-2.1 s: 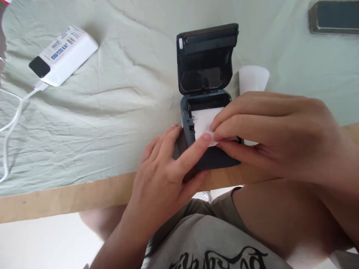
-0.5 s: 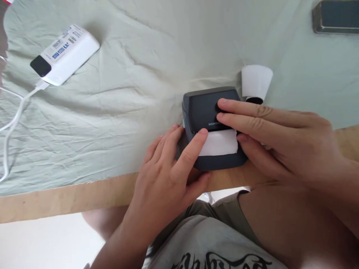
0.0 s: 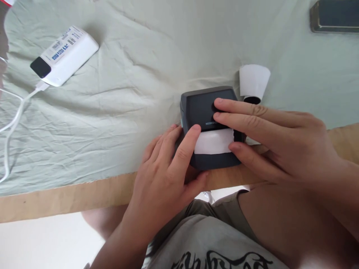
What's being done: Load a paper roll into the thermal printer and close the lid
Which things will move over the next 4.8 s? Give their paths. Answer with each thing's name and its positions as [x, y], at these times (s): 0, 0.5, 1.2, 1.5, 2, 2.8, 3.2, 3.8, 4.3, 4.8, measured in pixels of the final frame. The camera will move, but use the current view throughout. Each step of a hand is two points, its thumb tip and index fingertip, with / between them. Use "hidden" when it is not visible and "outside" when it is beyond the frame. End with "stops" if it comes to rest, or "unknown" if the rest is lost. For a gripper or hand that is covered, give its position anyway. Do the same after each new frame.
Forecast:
left hand: [198, 164]/[204, 125] [192, 162]/[201, 129] [193, 162]/[200, 124] [194, 162]/[200, 119] [196, 163]/[189, 119] [196, 162]/[189, 118] [196, 162]/[189, 118] [196, 162]/[189, 118] [195, 162]/[188, 117] [202, 162]/[184, 118]
right hand: [229, 137]/[207, 123] [230, 133]/[215, 127] [229, 133]/[215, 129] [233, 135]/[213, 130] [235, 125]/[253, 131] [229, 126]/[252, 135] [229, 128]/[251, 137] [225, 125]/[253, 137] [221, 128]/[249, 134] [219, 130]/[250, 132]

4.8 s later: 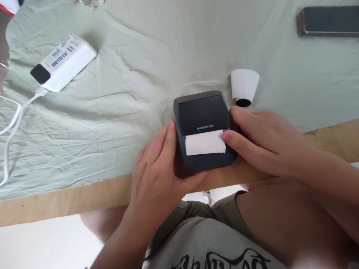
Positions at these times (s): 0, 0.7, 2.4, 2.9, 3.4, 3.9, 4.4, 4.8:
white paper roll with narrow core: [205, 143] [205, 143] hidden [306, 74] [312, 67] stops
white paper roll with wide black core: [245, 87] [245, 87] [245, 87] [245, 87] [237, 95] [278, 90] [279, 84] [255, 90]

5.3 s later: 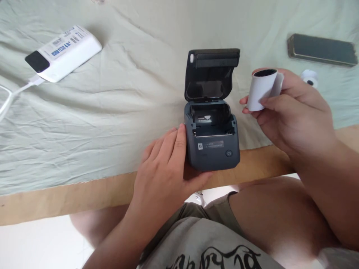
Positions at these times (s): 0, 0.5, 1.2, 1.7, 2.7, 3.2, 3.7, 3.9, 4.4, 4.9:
white paper roll with wide black core: [263, 90] [219, 104] [212, 116] [216, 133] [219, 146] stops
left hand: [204, 163]/[188, 127] [211, 164]/[186, 127] [214, 164]/[185, 127] [202, 163]/[210, 141] [202, 164]/[201, 129] [206, 166]/[186, 123] [208, 165]/[192, 120] [207, 164]/[189, 120] [207, 161]/[187, 120] [206, 161]/[183, 119]
right hand: [252, 104]/[249, 80] [222, 111]/[221, 109] [223, 114]/[222, 115] [238, 116]/[237, 109] [214, 126]/[205, 105] [235, 131]/[219, 104] [229, 140]/[217, 104] [228, 143]/[216, 104] [232, 128]/[222, 106] [234, 126]/[234, 98]

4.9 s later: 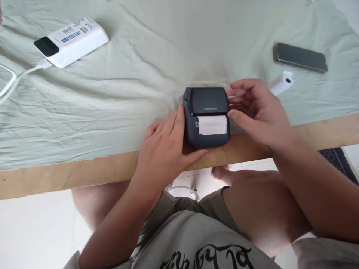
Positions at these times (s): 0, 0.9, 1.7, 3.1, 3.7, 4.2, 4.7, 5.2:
dark thermal printer with hinged lid: [206, 116] [207, 109] [207, 112] [205, 107] [210, 108] [206, 110] stops
white paper roll with narrow core: [282, 83] [282, 83] [282, 83] [282, 83] [280, 87] [224, 96] [189, 85] [196, 87]
white paper roll with wide black core: [213, 125] [209, 113] [255, 94] [239, 95] stops
left hand: [201, 147]/[181, 108] [205, 147]/[187, 111] [203, 147]/[185, 112] [154, 89]/[142, 129] [186, 141]/[189, 129] [184, 139]/[189, 129] [185, 142]/[190, 130] [187, 142]/[190, 130]
right hand: [225, 112]/[225, 89] [208, 112]/[196, 103] [228, 103]/[247, 104] [262, 93]/[289, 64] [249, 99]/[277, 74] [216, 115]/[224, 102] [211, 99]/[214, 99] [210, 100]/[217, 102]

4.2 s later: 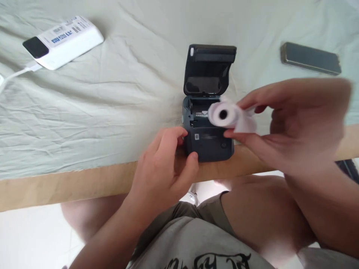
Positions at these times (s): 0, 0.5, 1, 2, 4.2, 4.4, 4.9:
dark thermal printer with hinged lid: [208, 121] [203, 122] [205, 121] [204, 112] [208, 123] [208, 126] [208, 126]
white paper roll with narrow core: [231, 117] hidden [188, 101] [188, 144] [212, 136] stops
left hand: [183, 151]/[188, 139] [184, 154]/[189, 141] [185, 154]/[189, 141] [191, 147]/[177, 119] [203, 165]/[209, 147] [203, 167]/[209, 140] [204, 160]/[198, 118]
right hand: [218, 125]/[228, 112] [213, 107]/[216, 107] [212, 107]/[220, 111] [196, 147]/[202, 143] [245, 96]/[230, 77] [240, 125]/[214, 119] [235, 133]/[207, 122]

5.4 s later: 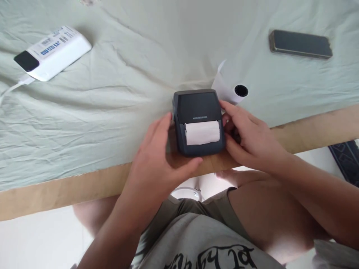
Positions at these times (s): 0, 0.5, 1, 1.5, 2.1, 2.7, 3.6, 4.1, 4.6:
white paper roll with narrow core: [203, 133] [203, 133] [203, 133] [203, 133] [203, 133] [204, 117] [265, 90] [302, 74] [261, 90]
left hand: [191, 153]/[175, 113] [168, 103]/[155, 142] [199, 150]/[180, 115] [203, 157]/[183, 115] [198, 153]/[181, 113] [202, 154]/[177, 116] [201, 155]/[178, 117] [198, 152]/[179, 116] [196, 151]/[180, 115]
right hand: [225, 134]/[208, 104] [225, 135]/[207, 102] [224, 136]/[204, 103] [225, 138]/[199, 108] [228, 124]/[211, 104] [206, 109]/[197, 104] unknown

